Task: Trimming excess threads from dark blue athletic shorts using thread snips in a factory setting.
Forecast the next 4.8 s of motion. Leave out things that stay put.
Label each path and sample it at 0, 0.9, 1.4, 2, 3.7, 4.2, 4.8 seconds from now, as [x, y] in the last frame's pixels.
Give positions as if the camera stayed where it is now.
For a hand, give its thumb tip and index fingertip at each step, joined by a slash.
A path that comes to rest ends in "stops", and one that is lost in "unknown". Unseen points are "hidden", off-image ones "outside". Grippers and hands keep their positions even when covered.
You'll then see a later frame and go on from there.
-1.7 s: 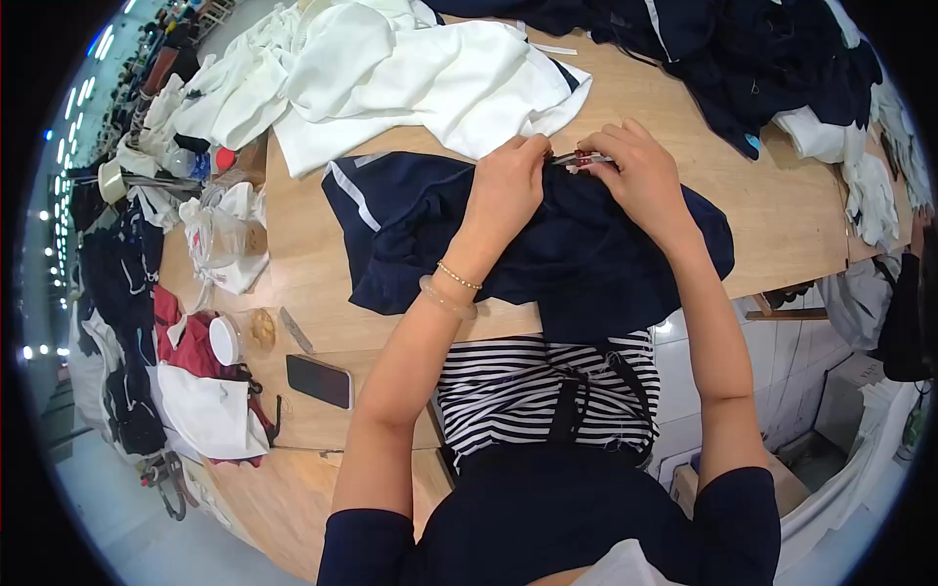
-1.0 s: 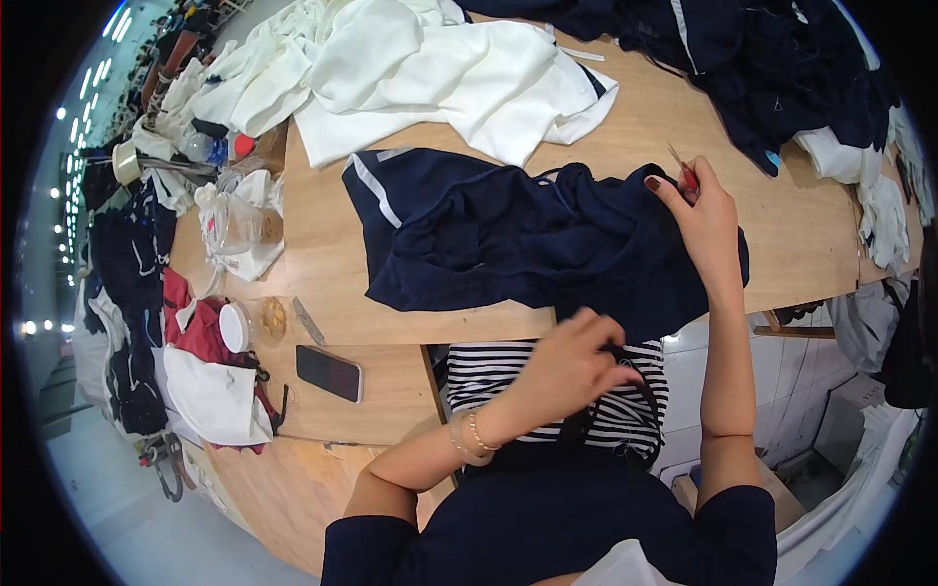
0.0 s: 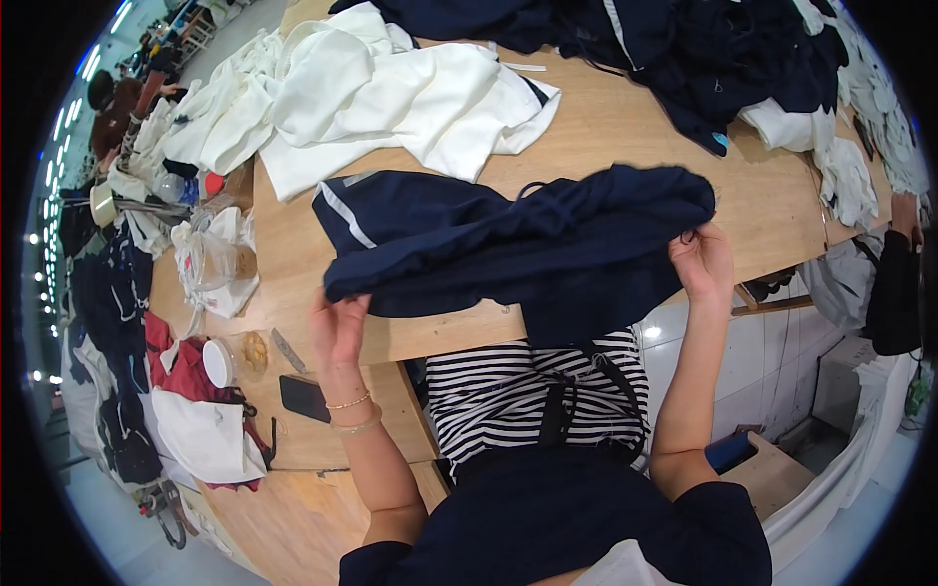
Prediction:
red-handled thread snips: [689, 234] [664, 213] [656, 217] [671, 266] hidden [640, 287] [627, 286]
left hand: [327, 280]/[338, 264] [631, 244]/[630, 225] [622, 227]/[623, 220] [601, 231]/[604, 232] [620, 244]/[627, 233] [605, 253]/[608, 245] [596, 259]/[601, 253]
right hand: [703, 212]/[700, 197] [640, 220]/[636, 207] [636, 222]/[630, 213] [681, 251]/[655, 274] unknown

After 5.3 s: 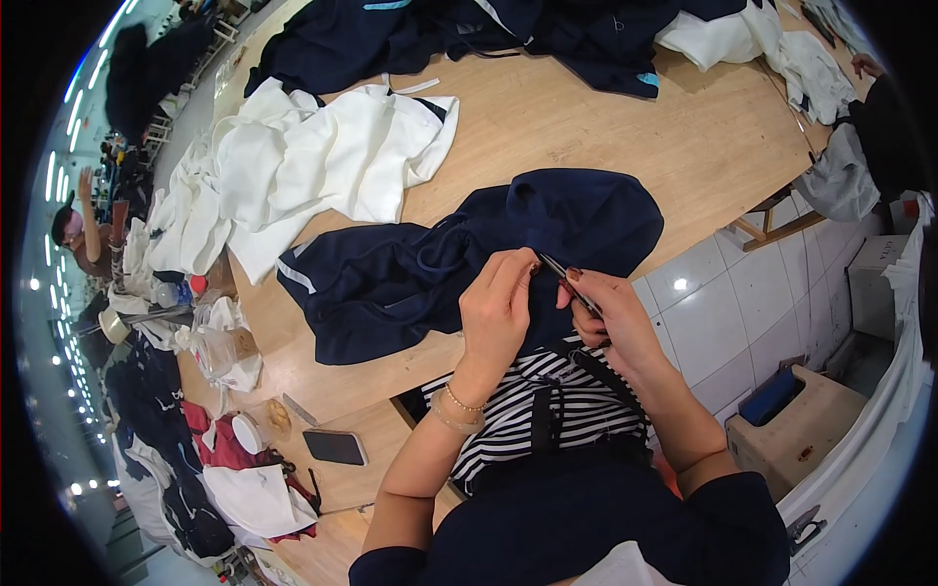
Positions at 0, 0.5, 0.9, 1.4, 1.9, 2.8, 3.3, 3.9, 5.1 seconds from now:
dark blue athletic shorts: [462, 256] [458, 259] [462, 257] [449, 266] [422, 283] [438, 274] stops
red-handled thread snips: [569, 283] [567, 283] [567, 278] [569, 277] [672, 213] [340, 310] [334, 301] [509, 187] [508, 183]
left hand: [527, 266]/[530, 257] [522, 273]/[529, 264] [525, 272]/[531, 268] [530, 281]/[536, 272] [500, 354]/[480, 348] [301, 294]/[303, 300] [303, 294]/[304, 298] [377, 378]/[371, 377] [473, 331]/[467, 319]
right hand: [577, 272]/[569, 307] [574, 272]/[570, 307] [571, 268]/[566, 302] [581, 267]/[579, 298] [685, 198]/[656, 217] [336, 318]/[355, 307] [330, 307]/[346, 298] [495, 204]/[501, 192] [493, 191]/[496, 175]

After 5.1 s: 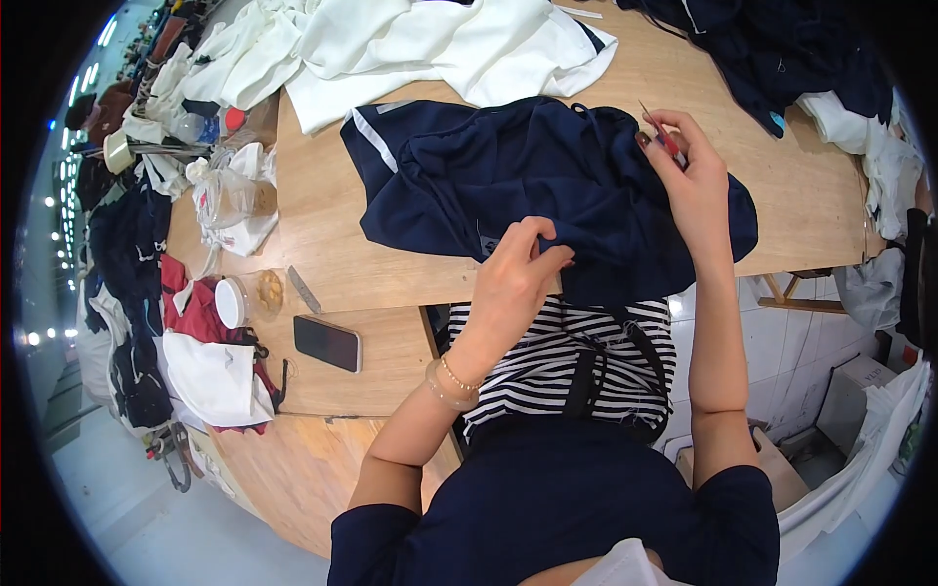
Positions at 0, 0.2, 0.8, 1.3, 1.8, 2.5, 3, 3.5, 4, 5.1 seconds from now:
dark blue athletic shorts: [550, 190] [549, 189] [546, 187] [549, 186] [557, 188] [551, 184] [549, 181] [554, 191] [549, 193] [570, 201]
red-handled thread snips: [664, 139] [648, 160] [609, 223] [580, 225] [583, 221] [566, 223] [561, 223] [619, 175] [641, 202] [692, 182]
left hand: [561, 263]/[564, 248] [544, 235]/[543, 236] [538, 243]/[543, 243] [527, 243]/[536, 236] [550, 266]/[543, 243] [526, 238]/[534, 241] [526, 235]/[534, 237] [401, 213]/[411, 213] [477, 240]/[473, 229] [396, 160]/[412, 160]
right hand: [648, 139]/[653, 127] [642, 173]/[650, 167] [613, 235]/[627, 216] [591, 234]/[596, 217] [596, 230]/[602, 214] [579, 227]/[590, 215] [574, 225]/[585, 214] [617, 195]/[616, 179] [647, 207]/[636, 204] [670, 189]/[677, 202]

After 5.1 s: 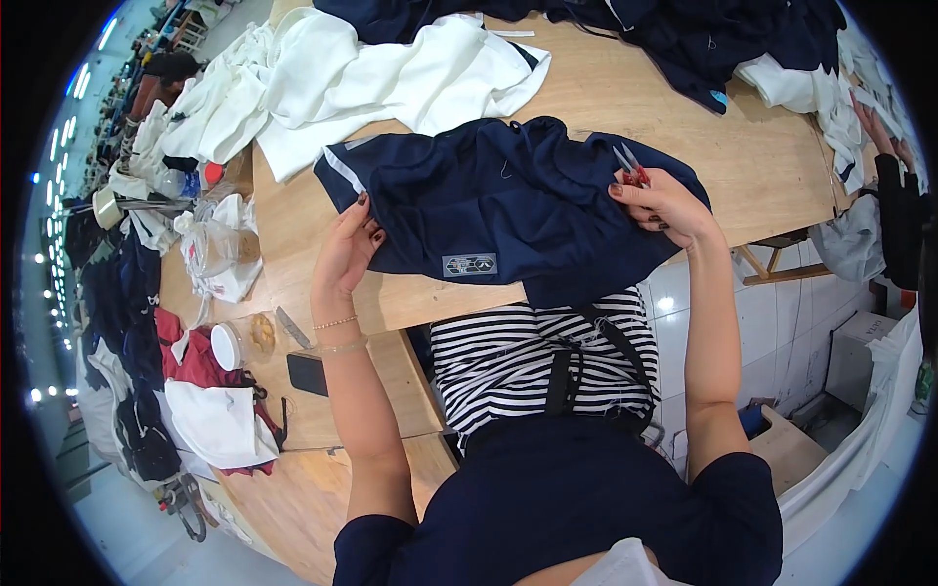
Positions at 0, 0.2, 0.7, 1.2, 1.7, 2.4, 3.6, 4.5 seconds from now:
dark blue athletic shorts: [520, 212] [511, 204] [475, 138] [497, 172] [495, 175] [506, 193] [439, 179] [496, 194]
red-handled thread snips: [635, 173] [640, 149] outside [665, 169] [666, 172] hidden hidden [659, 180]
left hand: [360, 198]/[375, 196] [348, 181]/[353, 173] [233, 128]/[227, 142] [356, 254]/[352, 271] [359, 256]/[354, 274] [495, 327]/[486, 330] [178, 283]/[180, 261] [587, 188]/[588, 164]
right hand: [613, 183]/[624, 194] [618, 172]/[630, 164] outside [659, 177]/[666, 161] [657, 181]/[666, 166] [681, 178]/[690, 150] [756, 82]/[745, 43] [641, 177]/[637, 140]

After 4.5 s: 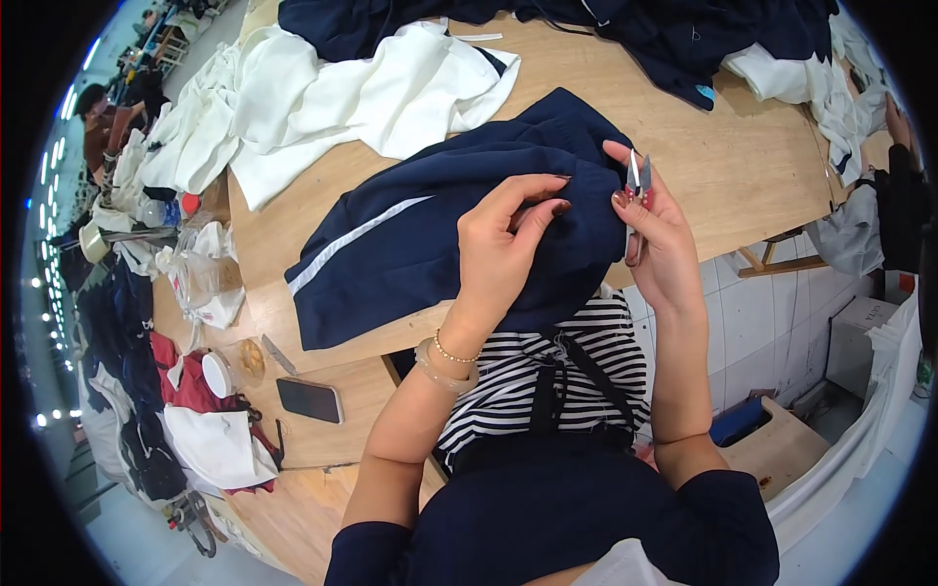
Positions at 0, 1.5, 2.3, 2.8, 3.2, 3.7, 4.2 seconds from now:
red-handled thread snips: [638, 195] [597, 192] [538, 196] [574, 172] [542, 207] [503, 234] [481, 159]
left hand: [558, 208]/[557, 182] [532, 170]/[537, 172] [414, 227]/[422, 226] [498, 265]/[488, 241] [470, 242]/[467, 248] [463, 238]/[462, 244] [493, 272]/[479, 232]
right hand: [617, 194]/[613, 150] [606, 201]/[621, 190] [543, 213]/[551, 194] [569, 183]/[570, 173] [539, 224]/[542, 203] [515, 237]/[514, 221] [484, 166]/[482, 170]

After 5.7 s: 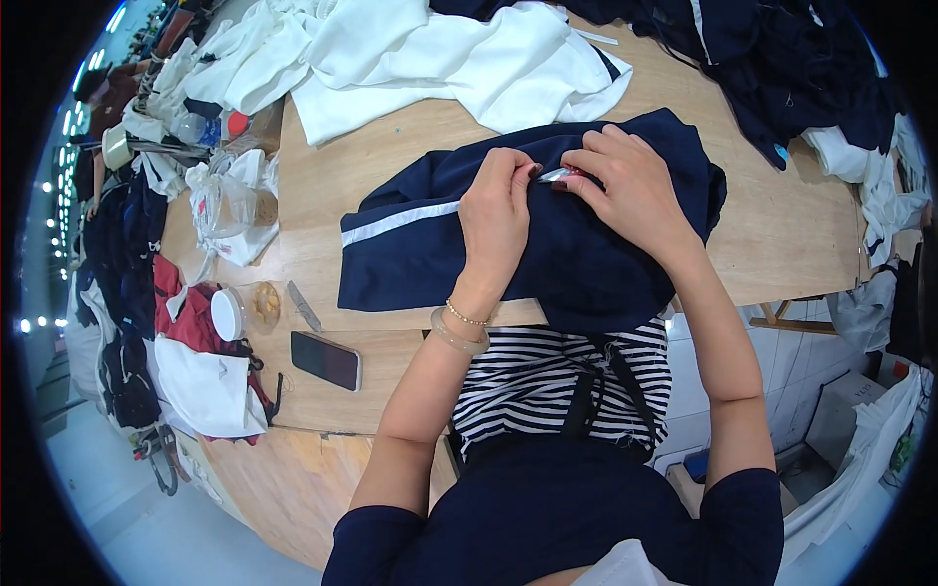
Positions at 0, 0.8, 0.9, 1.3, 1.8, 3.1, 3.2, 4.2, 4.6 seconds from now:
dark blue athletic shorts: [550, 220] [537, 221] [540, 223] [533, 228] [588, 235] [611, 212] stops
red-handled thread snips: [566, 176] [687, 158] [729, 194] [736, 235] [510, 217] hidden hidden [623, 267] [620, 262]
left hand: [528, 165]/[525, 167] [359, 196]/[371, 200] [326, 228]/[334, 235] [357, 264]/[353, 262] [404, 238]/[421, 209] [544, 308]/[547, 275] [539, 301]/[545, 275] [528, 274]/[538, 257] [529, 268]/[548, 257]
right hand: [569, 180]/[576, 164] [666, 165]/[677, 159] [727, 198]/[730, 202] [707, 228]/[709, 225] [471, 241]/[455, 202] [743, 271]/[725, 252] [725, 276]/[705, 257] [613, 280]/[634, 256] [608, 274]/[631, 248]

